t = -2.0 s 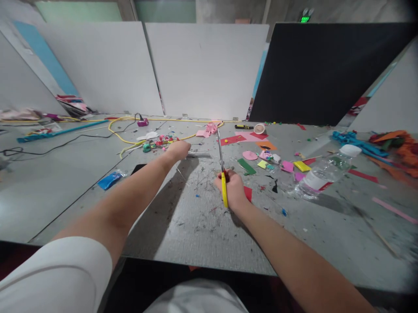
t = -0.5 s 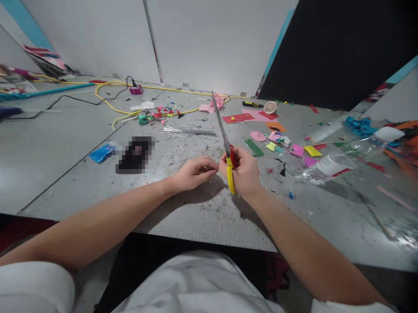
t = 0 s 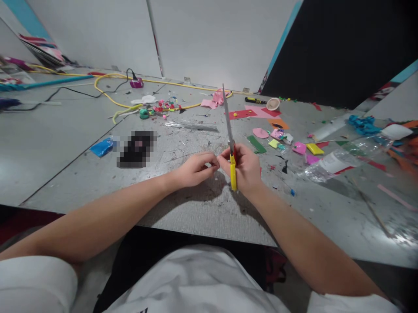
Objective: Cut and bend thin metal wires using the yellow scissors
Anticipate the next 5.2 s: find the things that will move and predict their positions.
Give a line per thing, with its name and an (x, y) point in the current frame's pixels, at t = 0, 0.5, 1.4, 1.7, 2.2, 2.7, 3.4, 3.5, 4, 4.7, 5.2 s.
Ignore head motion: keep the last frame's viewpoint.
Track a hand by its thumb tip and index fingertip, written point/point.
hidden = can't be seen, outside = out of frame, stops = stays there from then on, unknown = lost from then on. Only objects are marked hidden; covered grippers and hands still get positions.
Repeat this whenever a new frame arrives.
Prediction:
yellow-handled scissors: (232, 154) (235, 152) (223, 155) (224, 152) (230, 152) (231, 153) (229, 152) (230, 152) (230, 151) (224, 155) (225, 158)
thin metal wire: (216, 163) (217, 162) (212, 165) (210, 162) (214, 164) (214, 164) (214, 160) (214, 160) (202, 173) (195, 131) (188, 133)
left hand: (217, 169)/(216, 172) (217, 169)/(221, 169) (218, 168)/(216, 171) (218, 165)/(214, 168) (214, 169)/(217, 172) (213, 175)/(220, 172) (220, 163)/(216, 164) (220, 163)/(215, 165) (216, 163)/(212, 163) (195, 140)/(192, 141) (189, 136)/(186, 136)
right hand: (218, 159)/(224, 156) (220, 157)/(225, 154) (211, 160)/(216, 155) (209, 157)/(215, 153) (214, 156)/(219, 152) (214, 160)/(219, 155) (213, 156)/(221, 152) (213, 156)/(222, 152) (213, 155)/(221, 152) (213, 164)/(221, 160) (212, 168)/(221, 162)

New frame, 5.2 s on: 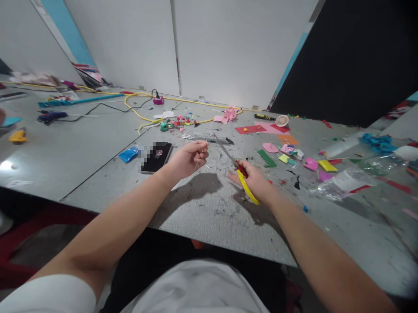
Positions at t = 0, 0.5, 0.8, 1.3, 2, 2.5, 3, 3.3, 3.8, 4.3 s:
yellow-handled scissors: (238, 169) (234, 174) (234, 175) (235, 175) (232, 171) (253, 163) (252, 162) (251, 161) (251, 161) (252, 168)
thin metal wire: (207, 144) (216, 157) (216, 159) (216, 160) (214, 151) (207, 152) (212, 141) (216, 141) (214, 139) (249, 158)
left hand: (208, 147)/(205, 147) (216, 161)/(215, 162) (217, 162)/(215, 163) (216, 163)/(214, 163) (215, 156)/(210, 156) (208, 155)/(205, 156) (212, 148)/(211, 146) (214, 147)/(213, 147) (211, 145)/(211, 146) (252, 167)/(243, 170)
right hand: (226, 177)/(234, 172) (221, 183)/(231, 183) (222, 185)/(231, 183) (231, 184)/(234, 179) (225, 172)/(235, 179) (251, 166)/(260, 169) (253, 167)/(259, 168) stops

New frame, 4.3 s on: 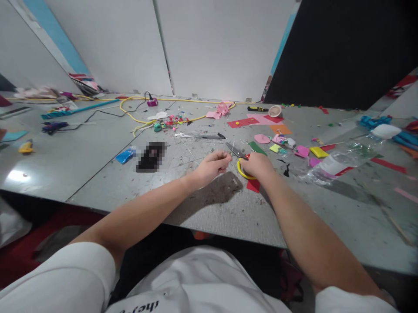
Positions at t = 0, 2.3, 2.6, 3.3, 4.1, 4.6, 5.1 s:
yellow-handled scissors: (242, 161) (239, 172) stops
thin metal wire: (232, 151) (229, 164) (229, 164) (229, 162) (227, 160) (225, 174) (225, 175)
left hand: (234, 159)/(228, 162) (234, 169)/(230, 175) unknown
right hand: (242, 161)/(247, 163) (230, 159)/(228, 156) (229, 160)/(227, 155) (230, 157)/(230, 152) (230, 157)/(231, 155) (229, 159)/(231, 157) (228, 160)/(230, 159)

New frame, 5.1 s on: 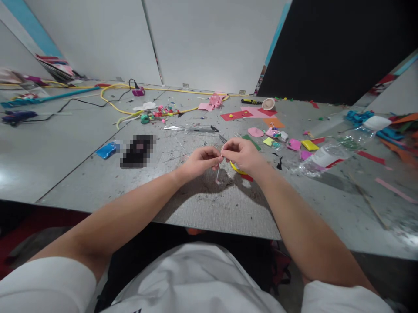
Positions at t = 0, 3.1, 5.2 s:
thin metal wire: (218, 170) (204, 149) (205, 149)
left hand: (226, 159)/(220, 161) (204, 153)/(207, 153) (205, 152)/(208, 152)

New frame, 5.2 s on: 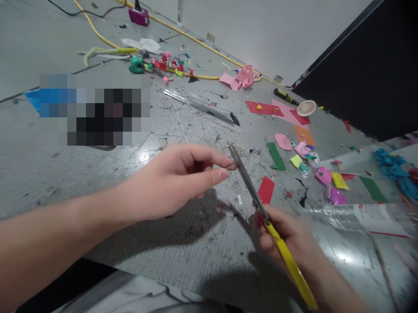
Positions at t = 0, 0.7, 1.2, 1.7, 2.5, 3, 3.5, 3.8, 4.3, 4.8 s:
thin metal wire: (231, 167) (232, 177) (233, 176) (232, 175) (231, 170) (230, 170) (230, 170) (231, 170) (234, 173) (234, 173)
left hand: (232, 176)/(233, 172) (237, 187)/(231, 183) (237, 187)/(229, 181) (237, 184)/(233, 178) (232, 179)/(234, 175) (231, 178)/(233, 173) (231, 178)/(232, 173) (232, 178)/(233, 173) (237, 185)/(235, 178) (239, 183)/(234, 176)

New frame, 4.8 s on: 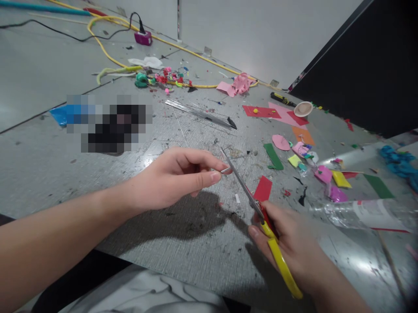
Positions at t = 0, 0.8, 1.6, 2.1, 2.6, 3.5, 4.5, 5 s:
yellow-handled scissors: (263, 220) (264, 221) (263, 219) (261, 220) (265, 222) (251, 215) (254, 221) (256, 222)
left hand: (228, 179)/(226, 174) (225, 178)/(226, 173) (223, 177)/(226, 171) (224, 177)/(227, 173) (223, 178)/(224, 174) (221, 177)/(219, 176) (224, 182)/(218, 180) (226, 184)/(219, 181)
right hand: (248, 226)/(259, 232) (250, 229)/(260, 235) (249, 229)/(260, 236) (250, 226)/(260, 235) (250, 223)/(265, 240) (240, 218)/(253, 226) (241, 219)/(261, 231) (242, 219)/(255, 229)

